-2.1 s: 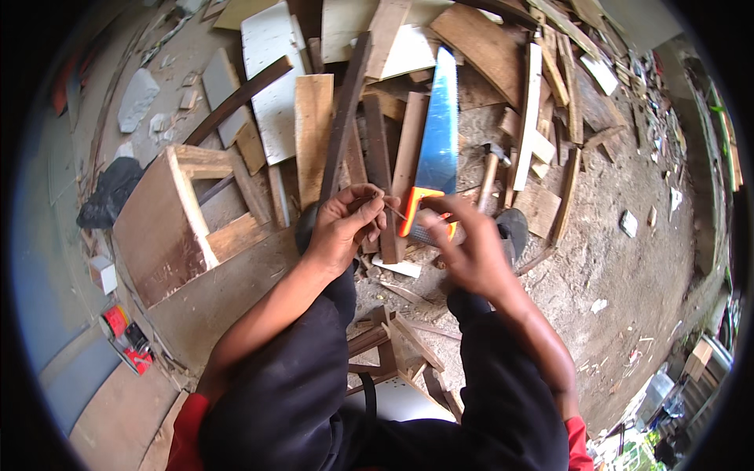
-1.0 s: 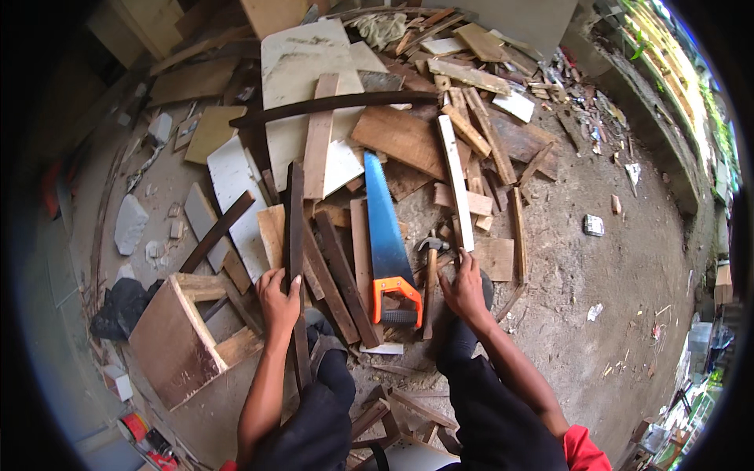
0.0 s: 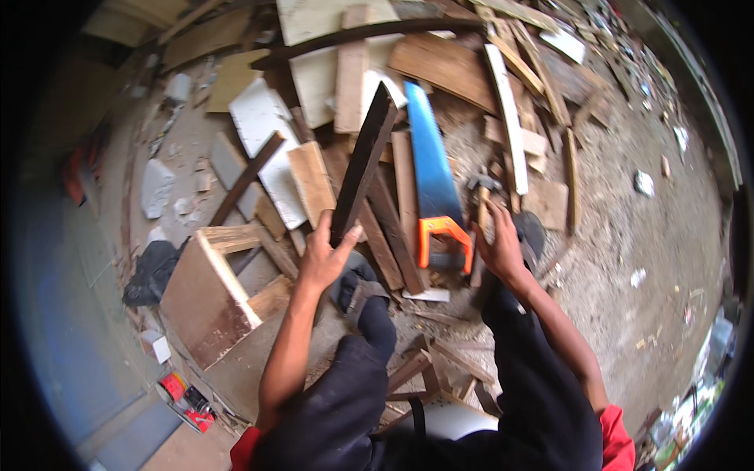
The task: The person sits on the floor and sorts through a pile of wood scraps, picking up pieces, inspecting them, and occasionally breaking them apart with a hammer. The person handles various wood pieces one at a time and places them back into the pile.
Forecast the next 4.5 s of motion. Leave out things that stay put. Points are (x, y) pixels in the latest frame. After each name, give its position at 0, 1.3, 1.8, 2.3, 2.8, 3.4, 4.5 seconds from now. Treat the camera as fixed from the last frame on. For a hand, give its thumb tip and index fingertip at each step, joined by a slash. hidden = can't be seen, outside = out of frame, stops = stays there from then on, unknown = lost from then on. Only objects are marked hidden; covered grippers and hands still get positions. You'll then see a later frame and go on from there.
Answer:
long dark wood strip: (355, 194) (327, 207) stops
pale wood batten: (573, 181) (573, 181) (573, 179) (473, 171) (402, 231) (221, 272) (249, 293)
claw hammer with wooden handle: (481, 220) (481, 220) (481, 220) (481, 220) (481, 220) (493, 219) (221, 280)
left hand: (359, 229)/(348, 222) (366, 253)/(368, 243) (368, 256)/(371, 248) (384, 249)/(387, 245) (379, 212)/(396, 202) (211, 259)/(215, 252) (250, 264)/(238, 264)
right hand: (477, 226)/(489, 200) (453, 273)/(450, 253) (570, 211)/(577, 211) (507, 226)/(493, 228) (462, 239)/(467, 240) (492, 230)/(495, 238) (263, 262)/(267, 245)

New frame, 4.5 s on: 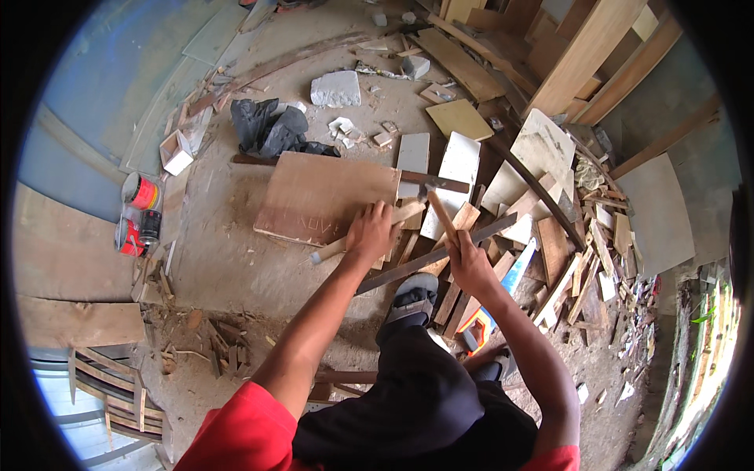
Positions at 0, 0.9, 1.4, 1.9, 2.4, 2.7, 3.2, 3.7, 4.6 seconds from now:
pale wood batten: (368, 233) (368, 228) (370, 229) (369, 230) (375, 226) (375, 225) (371, 224) (343, 179) (342, 219)
claw hammer with wooden handle: (447, 224) (447, 219) (459, 220) (454, 218) (467, 241) (483, 234) (503, 197) (503, 237) (436, 239)
left hand: (398, 223)/(388, 213) (398, 225)/(388, 212) (397, 227)/(389, 215) (396, 228)/(388, 214) (391, 235)/(388, 217) (386, 240)/(386, 219) (392, 226)/(385, 210) (378, 194)/(382, 177) (381, 226)/(378, 212)
right hand: (454, 239)/(460, 235) (452, 245)/(460, 238) (461, 247)/(469, 243) (452, 252)/(464, 241) (469, 260)/(466, 271) (485, 254)/(474, 262) (509, 216)/(504, 220) (485, 264)/(483, 262) (439, 255)/(423, 277)

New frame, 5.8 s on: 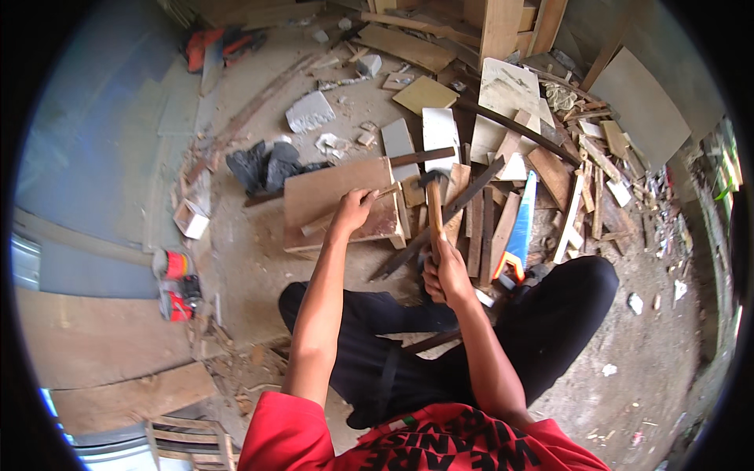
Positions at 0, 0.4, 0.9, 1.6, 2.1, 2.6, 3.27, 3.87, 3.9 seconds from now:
pale wood batten: (350, 210) (356, 190) (351, 178) (377, 187) (362, 205) (359, 206) (359, 206) (358, 208) (365, 203)
claw hammer with wooden handle: (436, 224) (412, 252) (421, 244) (423, 231) (420, 224) (398, 241) (416, 235) (425, 240) (430, 233)
left hand: (375, 191)/(373, 190) (377, 189)/(379, 183) (372, 178)/(378, 170) (371, 199)/(358, 200) (379, 189)/(371, 183) (390, 217)/(384, 215) (295, 223)/(284, 215) (343, 215)/(336, 208) (362, 220)/(353, 210)
right hand: (444, 234)/(427, 254) (424, 257)/(414, 287) (437, 252)/(423, 283) (428, 245)/(416, 264) (423, 250)/(428, 257) (402, 261)/(412, 266) (416, 253)/(421, 263) (428, 254)/(432, 265) (430, 253)/(434, 264)

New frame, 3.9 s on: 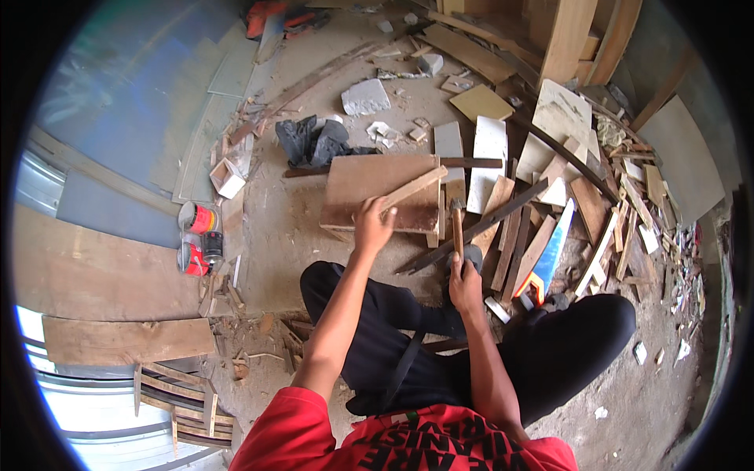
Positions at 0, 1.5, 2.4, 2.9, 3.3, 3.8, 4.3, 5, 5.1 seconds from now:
pale wood batten: (402, 193) (379, 198) (399, 213) stops
claw hammer with wooden handle: (458, 235) (468, 226) (460, 229) (481, 206) (463, 236) (463, 226) (455, 233) (455, 232) (464, 233)
left hand: (393, 210)/(386, 199) (370, 188)/(371, 189) (418, 186)/(413, 184) (414, 187)/(400, 173) (415, 188)/(405, 173) (416, 187)/(405, 173) (416, 187)/(406, 174) (421, 190)/(416, 184) (428, 196)/(424, 188)
right hand: (456, 255)/(457, 267) (460, 244)/(448, 260) (460, 245)/(447, 258) (484, 232)/(470, 241) (464, 255)/(455, 271) (470, 248)/(458, 265) (460, 254)/(453, 268) (457, 253)/(447, 272) (464, 256)/(452, 273)

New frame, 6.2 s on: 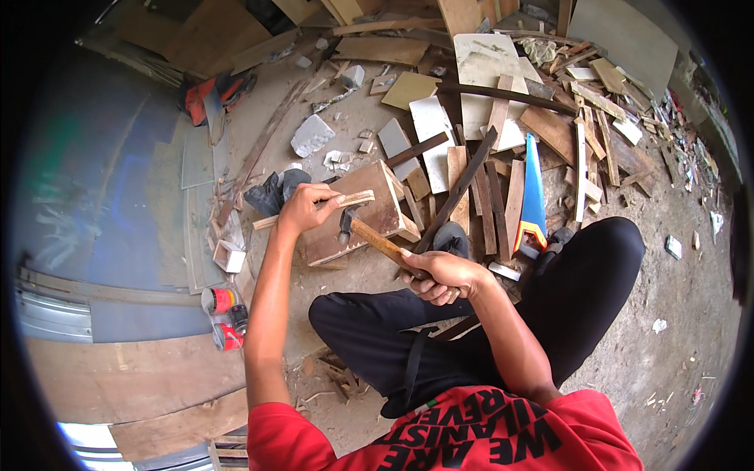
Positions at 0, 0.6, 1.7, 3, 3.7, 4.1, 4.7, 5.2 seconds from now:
pale wood batten: (315, 208) (323, 197) (354, 219) (343, 233) (357, 214) (339, 153) (539, 177) (550, 209)
claw hammer with wooden handle: (388, 248) (386, 233) (452, 200) (395, 218) (391, 224) stops
left hand: (341, 198)/(339, 196) (328, 205)/(318, 198) (387, 225)/(382, 216) (331, 245)/(324, 245) (354, 232)/(345, 224) (351, 168)/(346, 169) (324, 195)/(322, 187) (363, 190)/(367, 182)
right hand: (406, 250)/(413, 281) (408, 240)/(407, 273) (454, 215)/(454, 240) (397, 237)/(411, 216) (391, 168)/(402, 151) (367, 121)/(399, 114) (526, 192)/(546, 182) (480, 241)/(509, 217)

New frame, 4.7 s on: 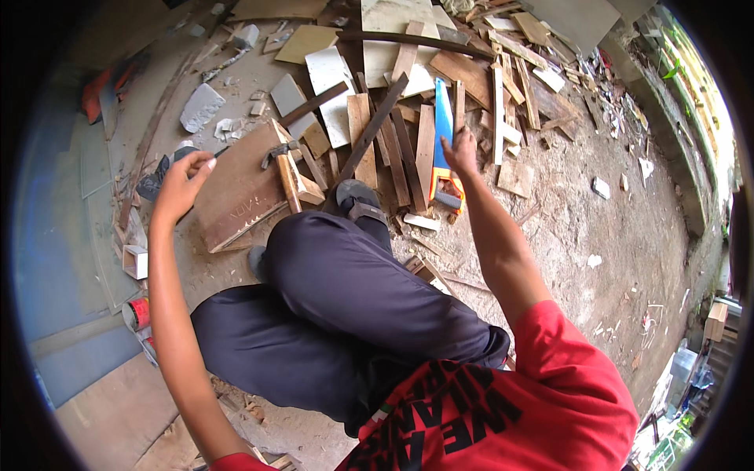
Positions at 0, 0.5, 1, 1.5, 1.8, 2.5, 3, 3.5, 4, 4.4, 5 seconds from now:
long dark wood strip: (366, 138) (366, 138) (366, 138) (370, 152) (384, 122) (417, 172) (407, 163) (405, 160) (400, 162) (399, 155) (389, 98)
pale wood batten: (459, 121) (473, 154) (473, 154) (473, 154) (473, 154) (473, 154) (473, 154) (473, 154) (473, 154) (473, 154) hidden
short dark wood strip: (409, 159) (409, 159) (409, 159) (409, 159) (409, 159) (409, 159) (409, 159) (409, 159) (409, 159) (409, 159) (360, 90)
left hand: (213, 166)/(211, 157) (255, 152)/(261, 141) (219, 153)/(230, 148) (233, 158)/(232, 150) (223, 157)/(226, 150) (233, 157)/(237, 148) (250, 142)/(251, 137) (253, 138)/(255, 130) (239, 149)/(242, 140) (230, 162)/(233, 154) (193, 116)/(200, 112)
right hand: (442, 138)/(465, 127) (394, 193)/(425, 165) (396, 160)/(417, 136) (382, 123)/(387, 127) (402, 84)/(406, 87) (399, 140)/(415, 132) (392, 154)/(416, 135) (390, 157)/(410, 143) (384, 164)/(405, 153) (395, 173)/(404, 154) (390, 123)/(380, 102)

